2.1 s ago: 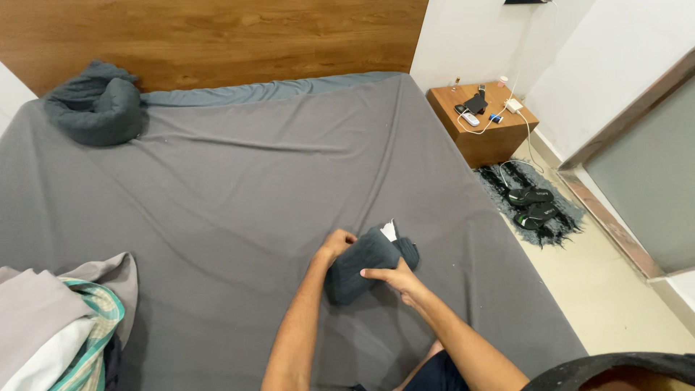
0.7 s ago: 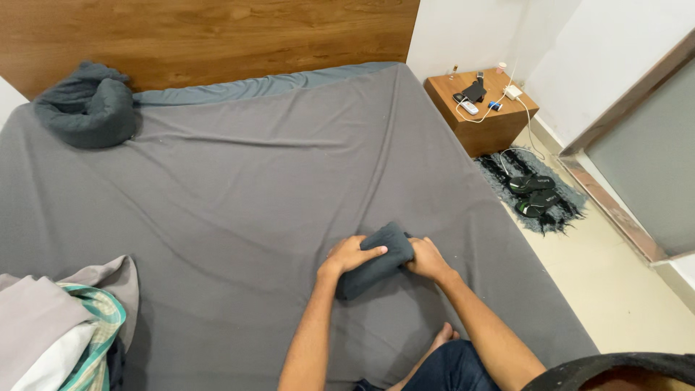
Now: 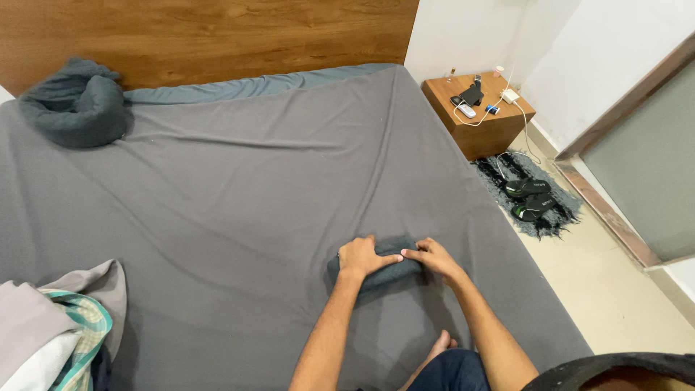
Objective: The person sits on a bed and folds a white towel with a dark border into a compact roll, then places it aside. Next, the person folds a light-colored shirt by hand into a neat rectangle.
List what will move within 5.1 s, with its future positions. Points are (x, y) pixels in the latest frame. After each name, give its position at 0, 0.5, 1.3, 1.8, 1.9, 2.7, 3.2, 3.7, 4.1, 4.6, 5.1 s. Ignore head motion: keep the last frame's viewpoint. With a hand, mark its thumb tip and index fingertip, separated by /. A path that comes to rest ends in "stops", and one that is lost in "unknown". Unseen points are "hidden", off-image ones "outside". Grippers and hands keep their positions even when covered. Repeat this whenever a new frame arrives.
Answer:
dark gray folded towel: (380, 266) (379, 268) (301, 313) (294, 313) (291, 306) (292, 315) (294, 316) (297, 316) (297, 316) (294, 316) (300, 316)
left hand: (400, 261)/(371, 247) (398, 260)/(368, 252) (276, 331)/(277, 313) (274, 329)/(271, 309) (271, 336)/(269, 309) (278, 307)/(262, 302) (283, 305)/(269, 301) (280, 296)/(268, 300) (276, 295)/(267, 308) (270, 298)/(264, 309) (290, 293)/(279, 297)
right hand: (404, 251)/(416, 257) (400, 265)/(395, 238) (331, 320)/(317, 291) (333, 316)/(308, 291) (333, 309)/(307, 289) (297, 290)/(313, 280) (301, 285)/(316, 285) (301, 286)/(307, 283) (306, 285)/(312, 285) (293, 280)/(308, 282) (307, 277)/(313, 278)

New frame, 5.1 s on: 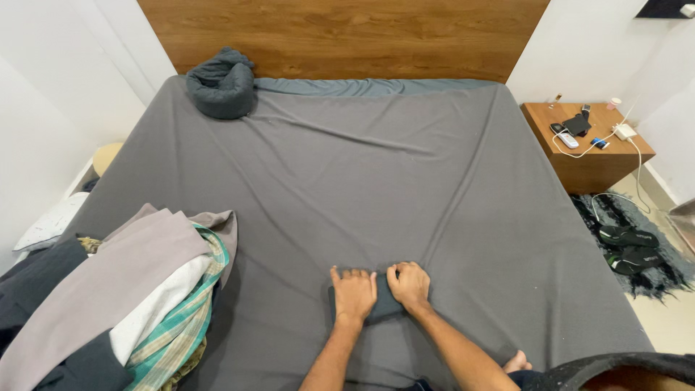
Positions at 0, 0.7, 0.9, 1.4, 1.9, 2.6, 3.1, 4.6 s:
dark gray folded towel: (380, 298) (388, 293) (388, 295) (386, 293) (379, 295) (365, 287) (373, 285) (194, 125)
left hand: (377, 274)/(365, 276) (385, 269)/(375, 279) (389, 271)/(374, 279) (384, 277)/(361, 282) (385, 293)/(358, 282) (348, 291)/(354, 274) (346, 295)/(350, 280) (222, 140)/(208, 126)
right hand: (392, 265)/(395, 268) (401, 258)/(405, 265) (403, 258)/(407, 267) (396, 262)/(403, 266) (400, 257)/(405, 261) (384, 298)/(375, 271) (397, 292)/(389, 271) (374, 263)/(384, 258)

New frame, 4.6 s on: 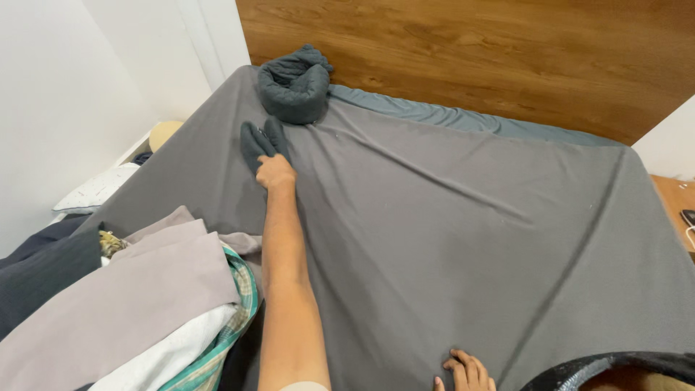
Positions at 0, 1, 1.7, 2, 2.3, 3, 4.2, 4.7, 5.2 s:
dark gray folded towel: (264, 144) (276, 164) stops
pale pinkish-gray cloth: (122, 310) (122, 310) (116, 308) outside outside outside (420, 282) (399, 277) (407, 290)
left hand: (288, 166)/(277, 146) (135, 387)/(131, 363) outside outside unknown
right hand: (434, 367)/(448, 363) outside/(430, 390) outside outside outside outside outside outside/(496, 385) outside

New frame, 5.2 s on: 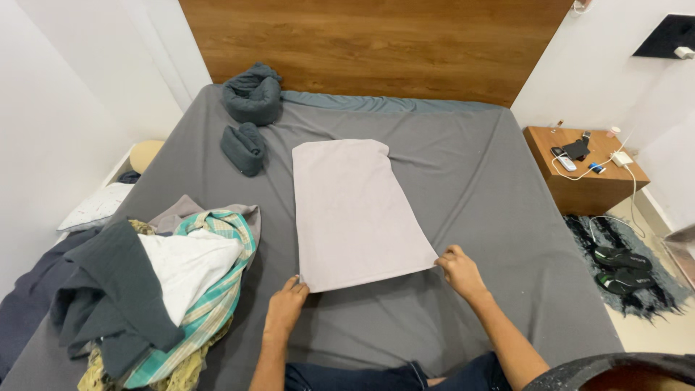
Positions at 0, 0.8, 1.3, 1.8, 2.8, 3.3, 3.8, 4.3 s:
pale pinkish-gray cloth: (355, 215) (357, 233) (358, 232) (356, 228) (363, 232) stops
left hand: (298, 295)/(303, 292) (302, 296)/(298, 298) (306, 302)/(301, 302) (334, 302)/(322, 279) (348, 325)/(336, 292) outside outside (324, 314)/(330, 291)
right hand: (448, 269)/(438, 262) (430, 273)/(434, 270) (427, 274)/(428, 270) (426, 282)/(427, 255) (402, 292)/(426, 267) outside/(404, 383) outside (444, 299)/(422, 271)

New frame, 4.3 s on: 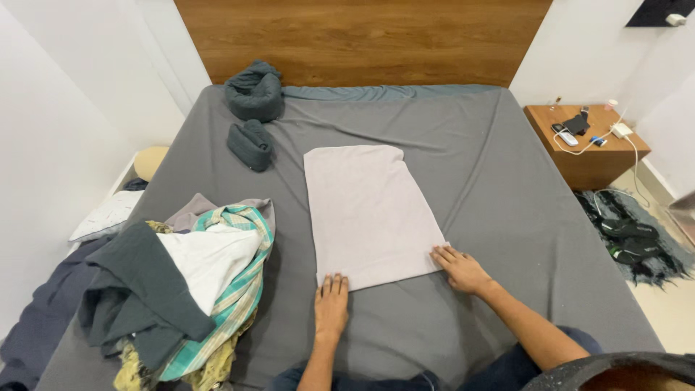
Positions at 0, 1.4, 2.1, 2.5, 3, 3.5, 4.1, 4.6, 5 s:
pale pinkish-gray cloth: (369, 217) (369, 233) (369, 231) (372, 229) (372, 229) (372, 236) (377, 234) stops
left hand: (337, 299)/(341, 277) (313, 282)/(306, 285) (331, 286)/(319, 274) (364, 306)/(354, 276) (340, 300)/(337, 275) (323, 301)/(331, 283) (321, 278)/(313, 277) (320, 280)/(313, 275) (321, 280)/(307, 269)
right hand: (453, 276)/(429, 250) (445, 262)/(448, 261) (437, 270)/(447, 247) (362, 308)/(361, 275) (437, 284)/(435, 257) (454, 278)/(447, 270) (453, 266)/(451, 265) (449, 267)/(452, 255) (451, 267)/(463, 245)

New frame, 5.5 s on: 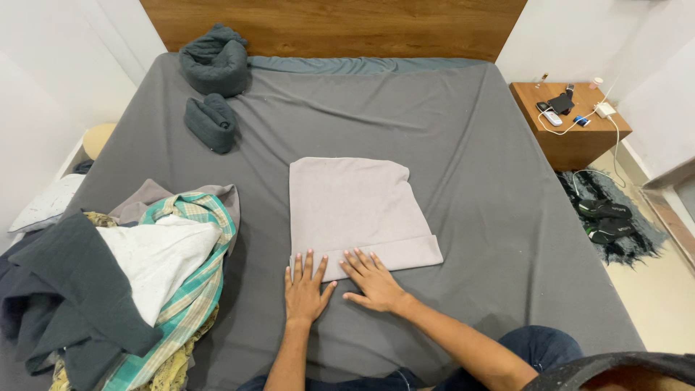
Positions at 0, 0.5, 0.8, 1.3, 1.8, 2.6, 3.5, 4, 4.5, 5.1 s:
pale pinkish-gray cloth: (357, 217) (357, 217) (357, 217) (375, 244) (374, 235) (370, 230) (371, 226) (371, 243) (374, 248) (371, 253)
left hand: (336, 282)/(325, 256) (329, 281)/(321, 255) (312, 273)/(313, 254) (311, 300)/(322, 289) (312, 268)/(302, 264) (322, 259)/(305, 244) (330, 274)/(330, 248) (322, 288)/(328, 270) (384, 246)/(373, 229) (445, 203)/(428, 200)
right hand: (346, 295)/(345, 260) (414, 269)/(417, 241) (434, 259)/(428, 242) (456, 287)/(449, 276) (446, 262)/(445, 257) (442, 251)/(447, 233) (430, 270)/(431, 243) (450, 272)/(438, 256) (418, 285)/(437, 272) (429, 285)/(433, 259)

